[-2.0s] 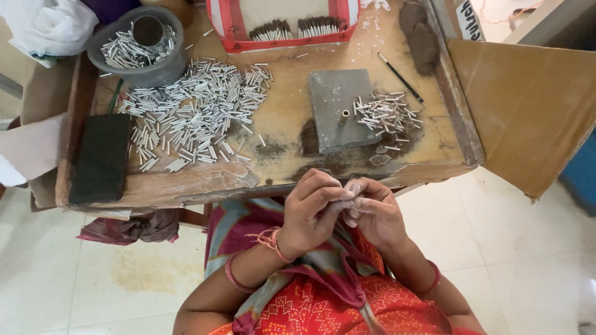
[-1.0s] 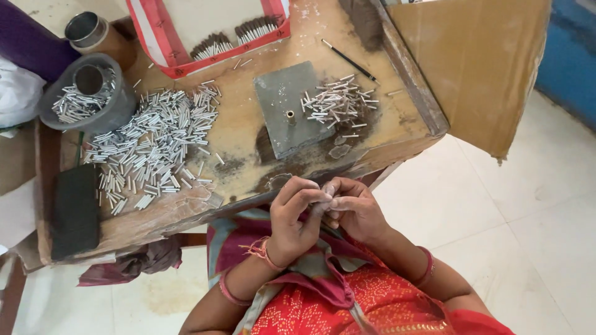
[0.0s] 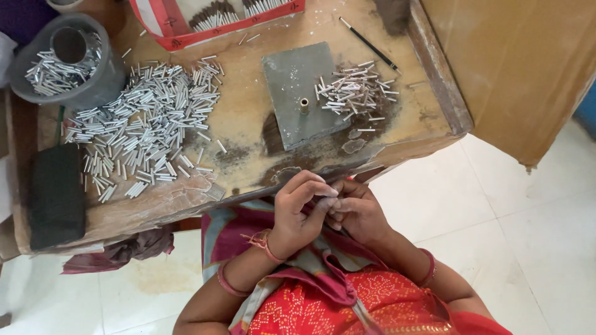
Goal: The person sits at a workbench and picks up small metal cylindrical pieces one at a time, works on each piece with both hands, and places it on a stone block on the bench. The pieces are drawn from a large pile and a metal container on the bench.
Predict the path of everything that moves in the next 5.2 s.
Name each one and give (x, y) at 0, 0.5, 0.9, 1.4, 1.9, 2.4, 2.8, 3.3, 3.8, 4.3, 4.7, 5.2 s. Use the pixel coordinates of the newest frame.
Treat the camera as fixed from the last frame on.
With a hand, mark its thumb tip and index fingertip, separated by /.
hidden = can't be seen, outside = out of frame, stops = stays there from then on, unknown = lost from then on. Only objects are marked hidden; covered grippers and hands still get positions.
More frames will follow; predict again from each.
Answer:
left hand: (331, 197)/(332, 192) (333, 195)/(334, 191) (325, 194)/(324, 190) (327, 198)/(325, 193) (326, 200)/(323, 196) (322, 202)/(325, 196) (324, 213)/(329, 203) (311, 215)/(314, 204) (308, 211)/(308, 205) (309, 207)/(298, 206) (304, 207)/(295, 207) (310, 209)/(300, 208)
right hand: (341, 203)/(336, 196) (339, 208)/(336, 201) (344, 208)/(342, 201) (341, 209)/(339, 202) (339, 212)/(336, 204) (341, 209)/(339, 204) (345, 204)/(340, 199) (335, 210)/(324, 202) (337, 204)/(332, 200) (320, 206)/(320, 202) (325, 205)/(321, 204) (329, 202)/(325, 198)

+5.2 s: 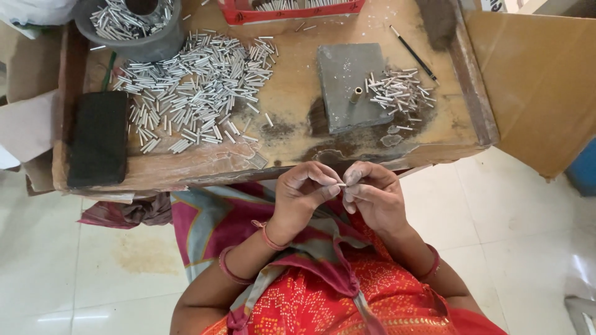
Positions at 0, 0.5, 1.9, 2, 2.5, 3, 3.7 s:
right hand: (356, 185)/(354, 181) (355, 183)/(357, 180) (356, 183)/(358, 179) (356, 185)/(358, 181) (353, 191)/(358, 187) (356, 190)/(360, 186) (355, 195)/(355, 194)

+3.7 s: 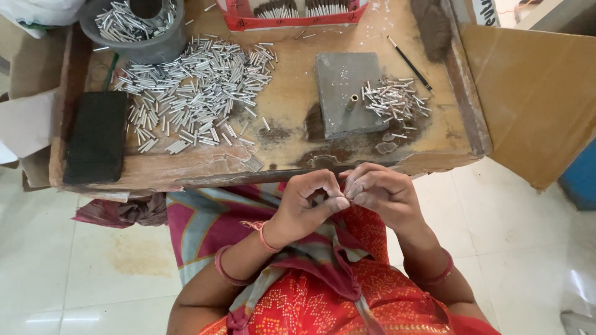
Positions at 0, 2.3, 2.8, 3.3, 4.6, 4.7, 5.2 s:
right hand: (355, 198)/(355, 197) (389, 106)/(391, 103) (376, 126)/(378, 119) (364, 127)/(364, 122) (319, 135)/(318, 124) (321, 132)/(322, 122) (330, 169)/(331, 162)

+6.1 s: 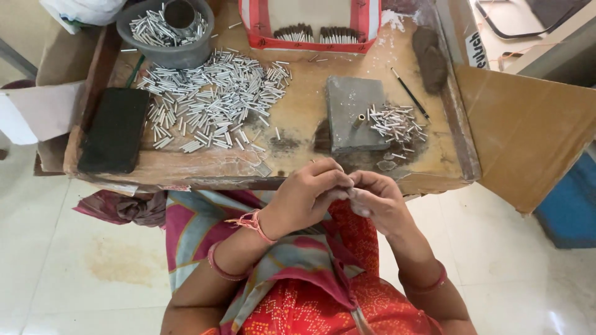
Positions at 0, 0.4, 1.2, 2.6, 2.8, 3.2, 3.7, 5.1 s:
left hand: (341, 194)/(349, 181) (339, 185)/(336, 185) (283, 141)/(289, 129) (353, 184)/(361, 181) (358, 189)/(356, 185) (357, 189)/(354, 188) (354, 189)/(350, 185) (324, 131)/(324, 125)
right hand: (356, 188)/(353, 181) (345, 193)/(352, 181) (343, 188)/(348, 183) (374, 188)/(374, 183) (378, 189)/(377, 184) (373, 190)/(373, 188) (368, 197)/(373, 178) (390, 131)/(395, 127)

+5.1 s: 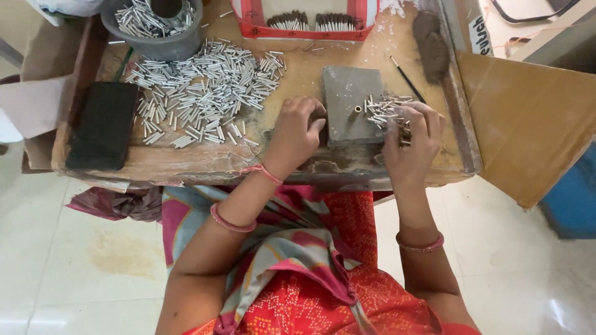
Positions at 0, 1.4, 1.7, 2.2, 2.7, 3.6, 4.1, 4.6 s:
left hand: (320, 119)/(320, 112) (313, 128)/(313, 124) (340, 167)/(352, 150) (344, 161)/(342, 158) (340, 168)/(340, 164) (320, 150)/(319, 151) unknown
right hand: (389, 118)/(394, 114) (338, 125)/(336, 119) (356, 159)/(349, 155) (343, 179)/(351, 162) (353, 164)/(355, 161) (325, 171)/(332, 153) (237, 227)/(221, 193) (241, 201)/(228, 177)

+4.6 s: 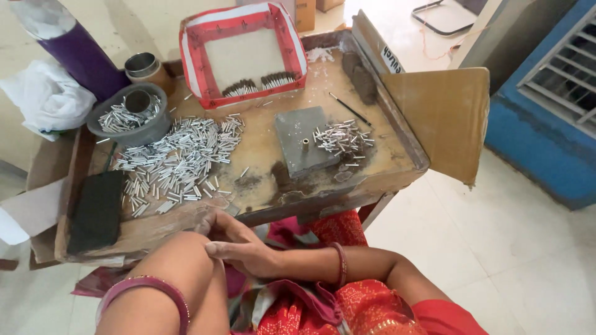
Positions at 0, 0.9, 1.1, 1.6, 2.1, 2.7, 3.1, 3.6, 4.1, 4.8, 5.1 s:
small silver-white tube: (244, 172) (244, 172) (244, 172) (244, 172) (244, 172) (244, 172) (268, 176) (302, 181) (303, 181) stops
left hand: (177, 257)/(176, 258) outside (179, 327)/(174, 330) (258, 203)/(258, 205) (279, 201)/(276, 200) (236, 174)/(237, 167) (241, 189)/(238, 175) (293, 193)/(296, 186) (291, 195)/(290, 186) (300, 186)/(294, 183) (303, 190)/(297, 187)
right hand: (213, 250)/(202, 233) (216, 252)/(204, 242) (219, 249)/(212, 242) (287, 232)/(287, 208) (300, 208)/(297, 202) (309, 192)/(309, 186) (310, 194)/(309, 189) (316, 183)/(310, 182) (315, 180)/(312, 182) (322, 181)/(320, 179) (320, 184)/(317, 179)

